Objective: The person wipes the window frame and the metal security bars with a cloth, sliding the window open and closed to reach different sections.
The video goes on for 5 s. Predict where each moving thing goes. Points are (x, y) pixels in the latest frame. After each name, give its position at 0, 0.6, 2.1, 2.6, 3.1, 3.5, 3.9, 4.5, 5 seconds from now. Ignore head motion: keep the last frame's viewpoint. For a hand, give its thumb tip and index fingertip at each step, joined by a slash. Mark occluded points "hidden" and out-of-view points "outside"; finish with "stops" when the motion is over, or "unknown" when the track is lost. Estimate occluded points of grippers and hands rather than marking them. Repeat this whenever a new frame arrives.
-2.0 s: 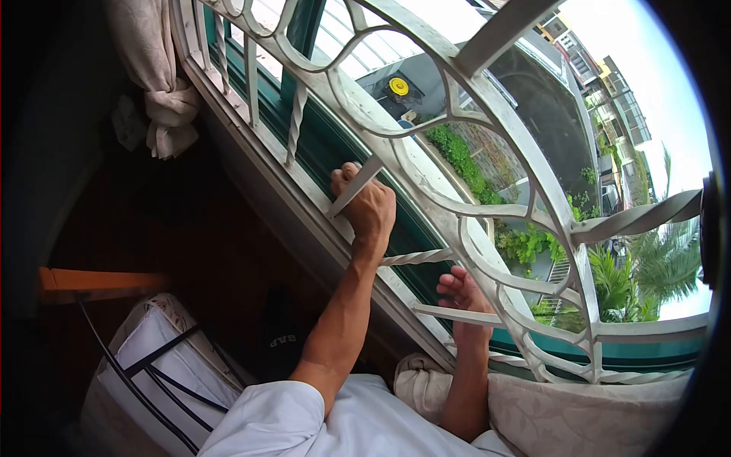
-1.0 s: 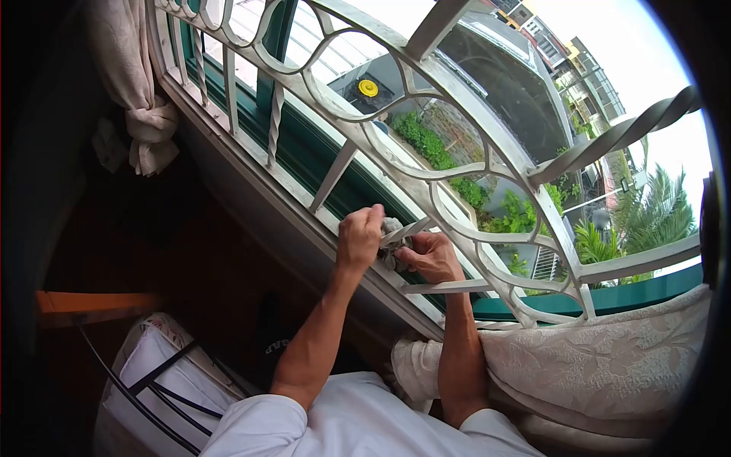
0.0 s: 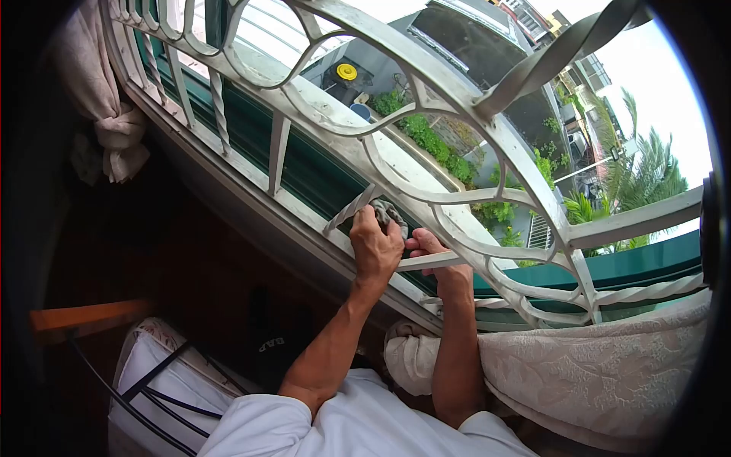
grey cleaning cloth: (388, 216) (374, 232) (386, 297) (332, 260) (353, 237) (363, 225) (446, 289) hidden hidden
knotted beige curtain: (583, 371) (583, 371) (583, 371) (583, 371) outside outside (561, 421) stops
left hand: (380, 214)/(371, 211) (371, 242)/(370, 222) (366, 284)/(373, 269) (312, 246)/(340, 246) (307, 387)/(329, 430) (320, 366)/(346, 415) (287, 229)/(293, 249) (316, 216)/(326, 224) (323, 197)/(330, 204)
right hand: (423, 234)/(417, 230) (433, 237)/(411, 237) (418, 308)/(422, 294) (335, 260)/(358, 245) (404, 238)/(426, 250) (378, 234)/(405, 235) (447, 278)/(456, 287) (433, 261)/(446, 264) (442, 260)/(450, 265)

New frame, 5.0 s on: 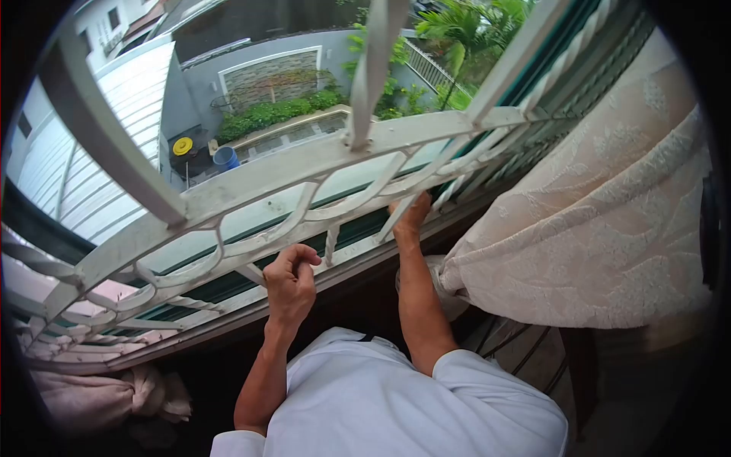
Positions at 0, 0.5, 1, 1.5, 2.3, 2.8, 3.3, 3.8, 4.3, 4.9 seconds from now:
grey cleaning cloth: hidden (403, 206) (368, 219) hidden hidden hidden hidden (331, 228) (286, 266) (292, 277)
left hand: (304, 257)/(313, 256) (312, 242)/(318, 234) (306, 281)/(316, 274) (266, 329)/(281, 330) (257, 328)/(272, 332) (302, 273)/(311, 255) (299, 245)/(301, 226) (304, 257)/(299, 229) (241, 277)/(244, 261) (237, 268)/(243, 261)
right hand: (401, 184)/(409, 180) (400, 196)/(408, 189) (357, 212)/(364, 209) (376, 192)/(403, 194) (328, 212)/(333, 216) (350, 201)/(352, 206) (341, 205)/(347, 206) (336, 215)/(340, 214) (290, 258)/(297, 261) (289, 231)/(292, 228)

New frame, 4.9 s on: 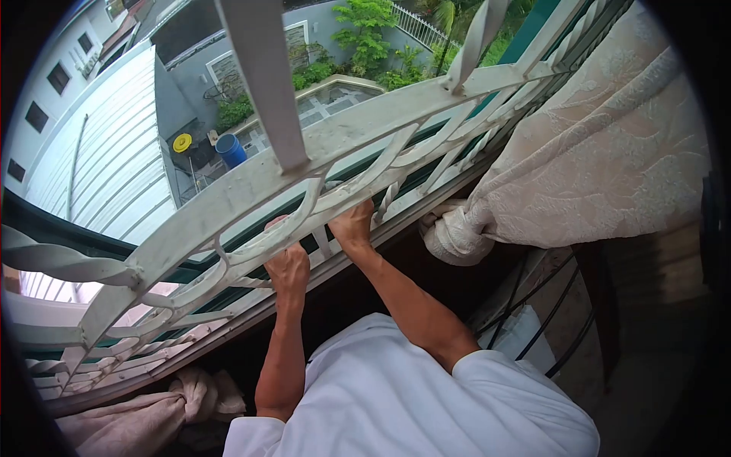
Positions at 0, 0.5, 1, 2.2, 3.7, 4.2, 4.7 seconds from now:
grey cleaning cloth: (351, 237) (361, 245) (378, 284) (520, 265) (542, 198) (534, 194) (520, 203)
left hand: (287, 239)/(291, 232) (306, 284)/(299, 266) (343, 306)/(340, 294) (519, 260)/(516, 254) (511, 184)/(507, 175) (414, 201)/(415, 191) (420, 226)/(430, 216)
right hand: (333, 194)/(335, 191) (371, 247)/(374, 235) (414, 285)/(410, 275) (531, 273)/(527, 267) (554, 180)/(533, 182) (545, 176)/(523, 175) (530, 183)/(509, 180)

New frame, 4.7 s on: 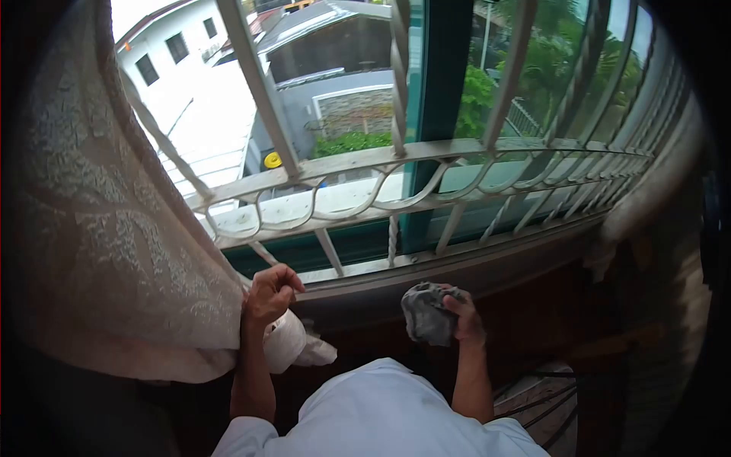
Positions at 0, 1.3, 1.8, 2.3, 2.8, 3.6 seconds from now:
grey cleaning cloth: (429, 313) (500, 293) (519, 282) (505, 286) (516, 299) (464, 319)
green-framed sliding window panel with black handle: (440, 63) outside outside outside outside hidden
left hand: (287, 287)/(298, 283) (471, 46)/(436, 0) (476, 40)/outside (452, 29)/outside (462, 39)/outside (512, 305)/(513, 285)
right hand: (446, 294)/(431, 285) (506, 277)/(492, 266) (527, 264)/(514, 256) (506, 277)/(494, 267) (522, 287)/(509, 281) (469, 291)/(461, 280)

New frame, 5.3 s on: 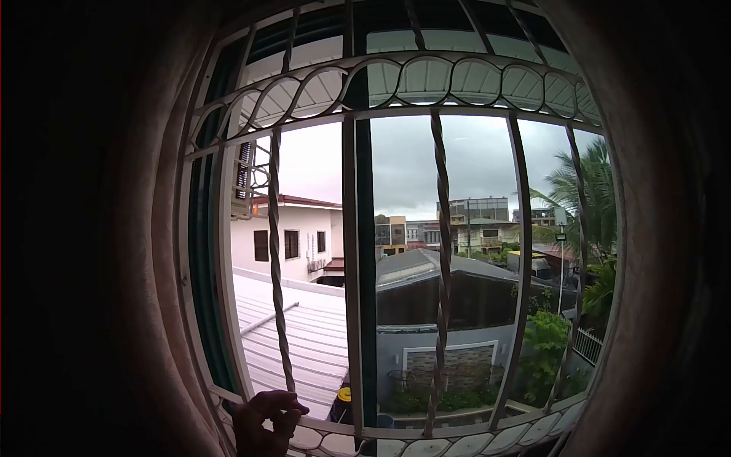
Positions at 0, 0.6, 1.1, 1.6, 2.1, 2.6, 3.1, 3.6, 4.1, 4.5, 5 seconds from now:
grey cleaning cloth: hidden outside outside outside outside outside outside (306, 456) (322, 438) stops
green-framed sliding window panel: (363, 228) (363, 228) (363, 277) (362, 293) (344, 315) (296, 309) (255, 301) (249, 287) (250, 289) (231, 279) (221, 278)

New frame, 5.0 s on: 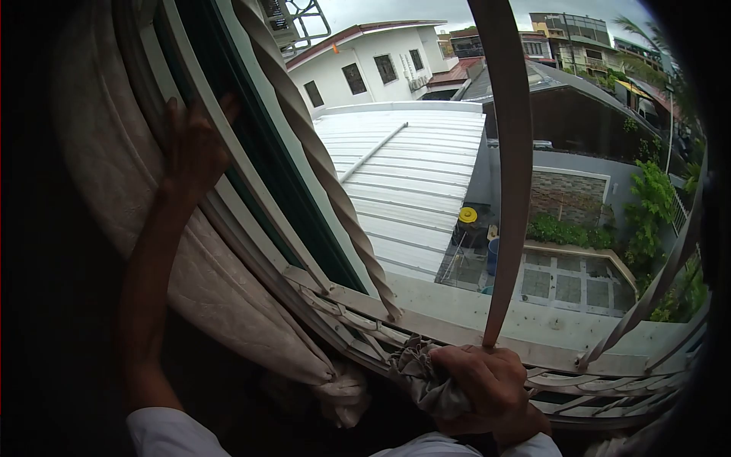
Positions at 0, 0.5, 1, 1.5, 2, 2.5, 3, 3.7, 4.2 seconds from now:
grey cleaning cloth: (426, 376) (426, 381) (416, 379) (418, 376) (416, 375) (413, 369) (422, 397) hidden hidden
green-framed sliding window panel: (246, 120) (249, 125) (247, 120) (238, 108) (234, 96) (243, 92) (298, 198) hidden hidden
left hand: (224, 128)/(228, 102) (253, 147)/(235, 99) (232, 118)/(228, 109) (230, 103)/(219, 91) (225, 74)/(223, 80) (226, 67)/(228, 74) (198, 121)/(214, 114) unknown
right hand: (429, 396)/(436, 349) (430, 403)/(439, 356) (421, 401)/(428, 352) (424, 380)/(428, 351) (422, 388)/(428, 348) (416, 380)/(423, 344) (417, 406)/(440, 385) unknown

